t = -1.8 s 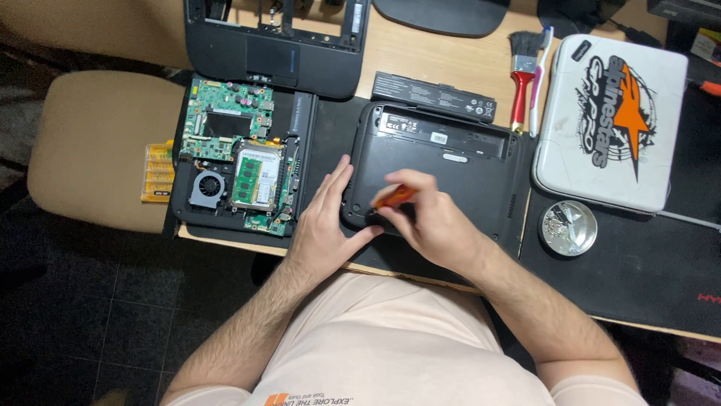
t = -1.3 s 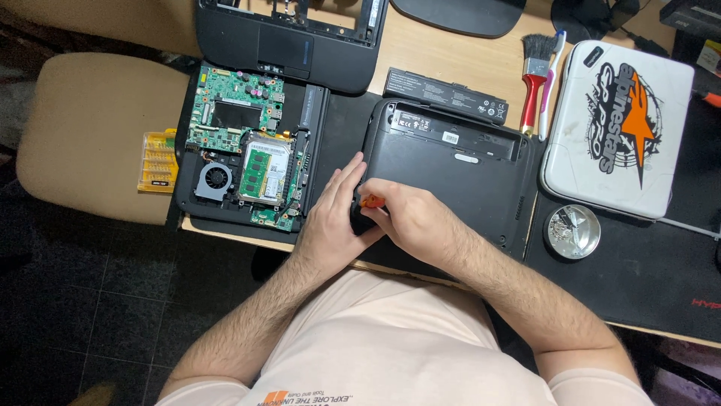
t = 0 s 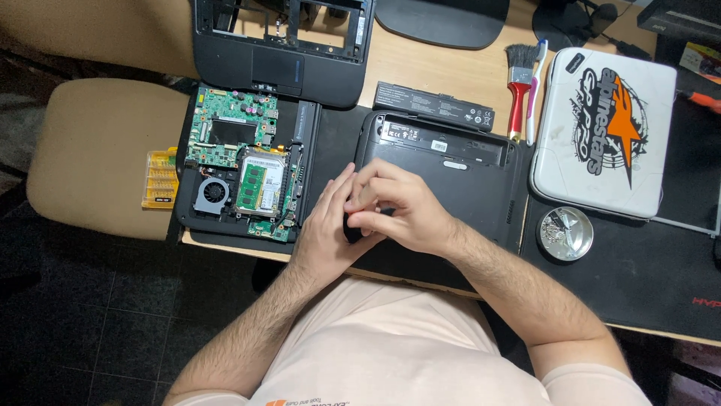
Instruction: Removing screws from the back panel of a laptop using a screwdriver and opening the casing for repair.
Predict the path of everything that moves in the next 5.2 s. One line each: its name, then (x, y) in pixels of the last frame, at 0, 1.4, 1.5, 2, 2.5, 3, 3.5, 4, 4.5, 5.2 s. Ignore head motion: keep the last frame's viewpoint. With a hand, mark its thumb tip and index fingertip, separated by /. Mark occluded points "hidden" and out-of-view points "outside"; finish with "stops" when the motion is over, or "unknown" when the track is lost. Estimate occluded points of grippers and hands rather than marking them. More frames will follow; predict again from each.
orange and red screwdriver: (356, 210) (355, 208) (354, 207) (356, 213) (357, 210) (353, 206) (355, 208) (364, 194) (476, 179) (633, 246)
left hand: (385, 233)/(358, 175) (384, 234)/(359, 175) (385, 234)/(359, 176) (382, 234)/(356, 177) (384, 233)/(360, 176) (386, 234)/(360, 174) (382, 235)/(357, 176) (385, 238)/(355, 174) (387, 234)/(357, 171) (399, 229)/(360, 150)
right hand: (349, 218)/(347, 211) (349, 207)/(339, 207) (360, 197)/(334, 205) (351, 214)/(340, 203) (344, 219)/(340, 208) (355, 198)/(334, 208) (354, 207)/(338, 191) (366, 192)/(351, 179) (472, 180)/(477, 165) (618, 233)/(617, 234)

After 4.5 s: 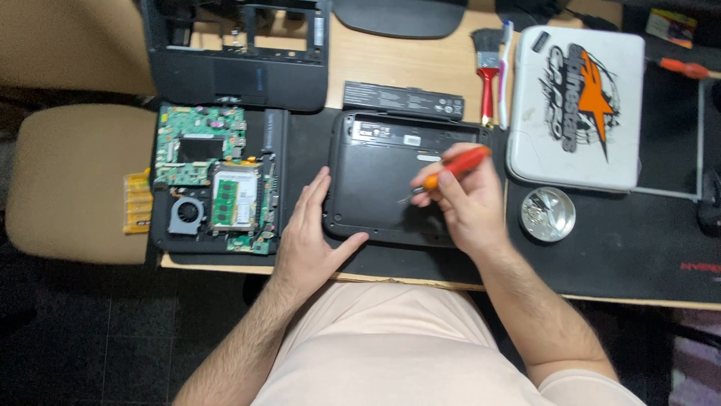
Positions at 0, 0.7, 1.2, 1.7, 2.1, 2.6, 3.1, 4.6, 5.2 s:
orange and red screwdriver: (448, 171) (612, 223) (531, 219) (540, 222) (561, 229) (549, 221) (564, 223) (478, 174) (634, 192)
small grey and white laptop: (403, 180) (403, 180) (411, 180) (407, 182) (412, 185) (410, 189) (408, 190) (390, 189) (493, 218)
left hand: (367, 235)/(330, 176) (379, 229)/(330, 154) (328, 170)/(330, 142) (274, 203)/(310, 173) (264, 230)/(300, 192) (308, 194)/(303, 177) (346, 189)/(321, 153) (385, 214)/(382, 164) (410, 227)/(400, 173)
right hand: (444, 173)/(449, 157) (595, 211)/(595, 212) (511, 223)/(495, 230) (529, 222)/(505, 230) (552, 226)/(525, 231) (537, 220)/(512, 229) (554, 221)/(526, 228) (465, 187)/(437, 188) (609, 220)/(591, 189)

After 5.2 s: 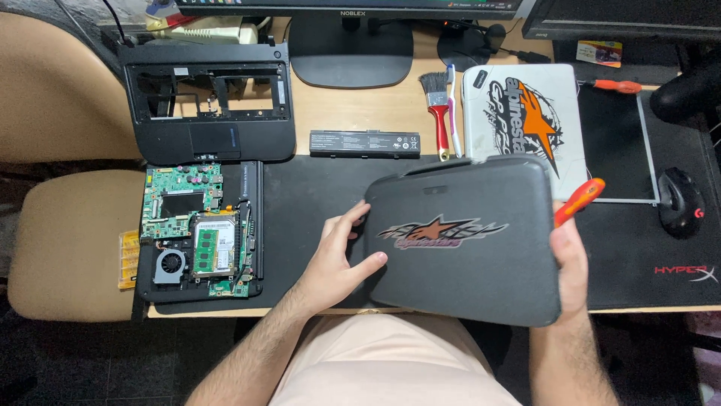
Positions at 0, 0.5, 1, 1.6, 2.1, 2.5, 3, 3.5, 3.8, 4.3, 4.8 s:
orange and red screwdriver: (576, 203) (507, 225) (492, 233) (498, 234) (491, 233) (492, 234) (510, 236) (520, 260) (495, 238) (470, 206) (475, 158)
small grey and white laptop: (460, 240) (384, 246) (379, 252) (383, 248) (374, 210) (374, 206) (369, 220) (371, 285) (371, 296) (380, 310) (379, 305)
left hand: (380, 256)/(368, 207) (339, 291)/(324, 231) (312, 325)/(321, 260) (292, 307)/(308, 248) (287, 154)/(291, 143) (290, 164)/(285, 138) (291, 195)/(279, 158) (292, 253)/(285, 216) (294, 267)/(287, 231) (307, 290)/(301, 247) (299, 241)/(301, 220)
right hand: (558, 231)/(541, 204) (462, 240)/(489, 236) (456, 252)/(477, 253) (514, 244)/(482, 253) (491, 242)/(470, 253) (469, 245)/(469, 253) (472, 255)/(489, 252) (498, 284)/(494, 280) (470, 256)/(464, 238) (451, 223)/(459, 225) (460, 171)/(458, 156)

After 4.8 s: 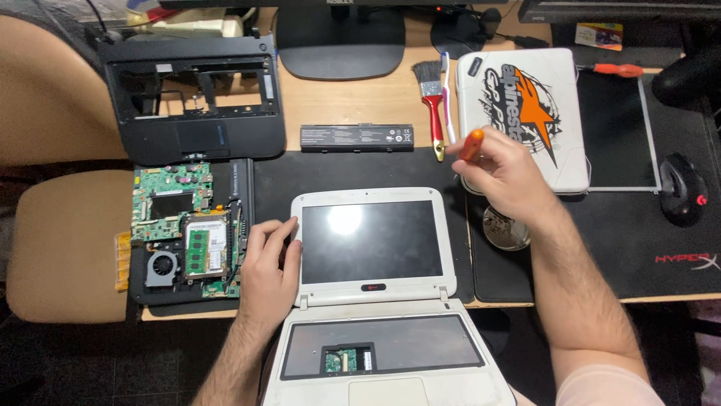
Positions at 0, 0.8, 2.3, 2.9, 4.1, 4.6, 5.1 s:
orange and red screwdriver: (470, 149) (455, 169) (459, 172) (455, 170) (455, 168) (459, 170) (456, 161)
left hand: (291, 239)/(293, 218) (304, 230)/(303, 229) (307, 243)/(290, 242) (311, 239)/(306, 256) stops
right hand: (455, 163)/(452, 148) (446, 181)/(454, 156) (463, 165)/(464, 155) (470, 155)/(453, 159) (473, 149)/(448, 148) (455, 166)/(457, 158) (453, 162)/(445, 142)

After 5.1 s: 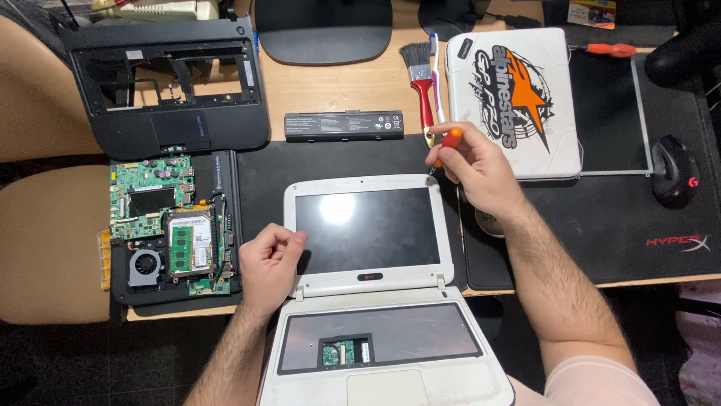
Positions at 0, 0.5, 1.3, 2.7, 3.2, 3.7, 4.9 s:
orange and red screwdriver: (445, 148) (442, 150) (438, 153) (400, 188) (287, 162) (282, 165) (284, 171)
left hand: (301, 234)/(295, 251) (299, 233)/(296, 251) (299, 233)/(295, 251) (297, 227)/(290, 230) (306, 230)/(287, 203) stops
right hand: (442, 149)/(434, 128) (439, 153)/(428, 139) (433, 158)/(428, 147) (389, 211)/(381, 173) (287, 174)/(270, 139) (273, 175)/(263, 152) (278, 157)/(272, 150)

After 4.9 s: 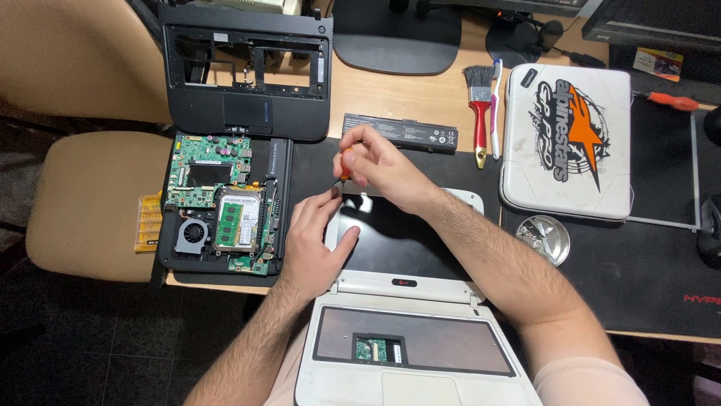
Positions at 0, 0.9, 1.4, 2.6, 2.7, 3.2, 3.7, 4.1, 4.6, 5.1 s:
orange and red screwdriver: (347, 167) (342, 161) (341, 165) (383, 159) (429, 172) (608, 231) (497, 215) (345, 257) (345, 263) (335, 287)
left hand: (356, 227)/(341, 198) (356, 226)/(340, 197) (356, 227)/(341, 200) (357, 228)/(341, 199) (357, 229)/(341, 199) (323, 247)/(331, 218) (324, 267)/(328, 220) (331, 286)/(324, 224) stops
right hand: (346, 153)/(338, 145) (350, 149)/(329, 150) (339, 167)/(336, 146) (383, 156)/(367, 146) (431, 169)/(416, 159) (583, 228)/(578, 230) (473, 232)/(496, 199) (343, 268)/(333, 248) (341, 273)/(338, 261) (332, 296)/(307, 274)

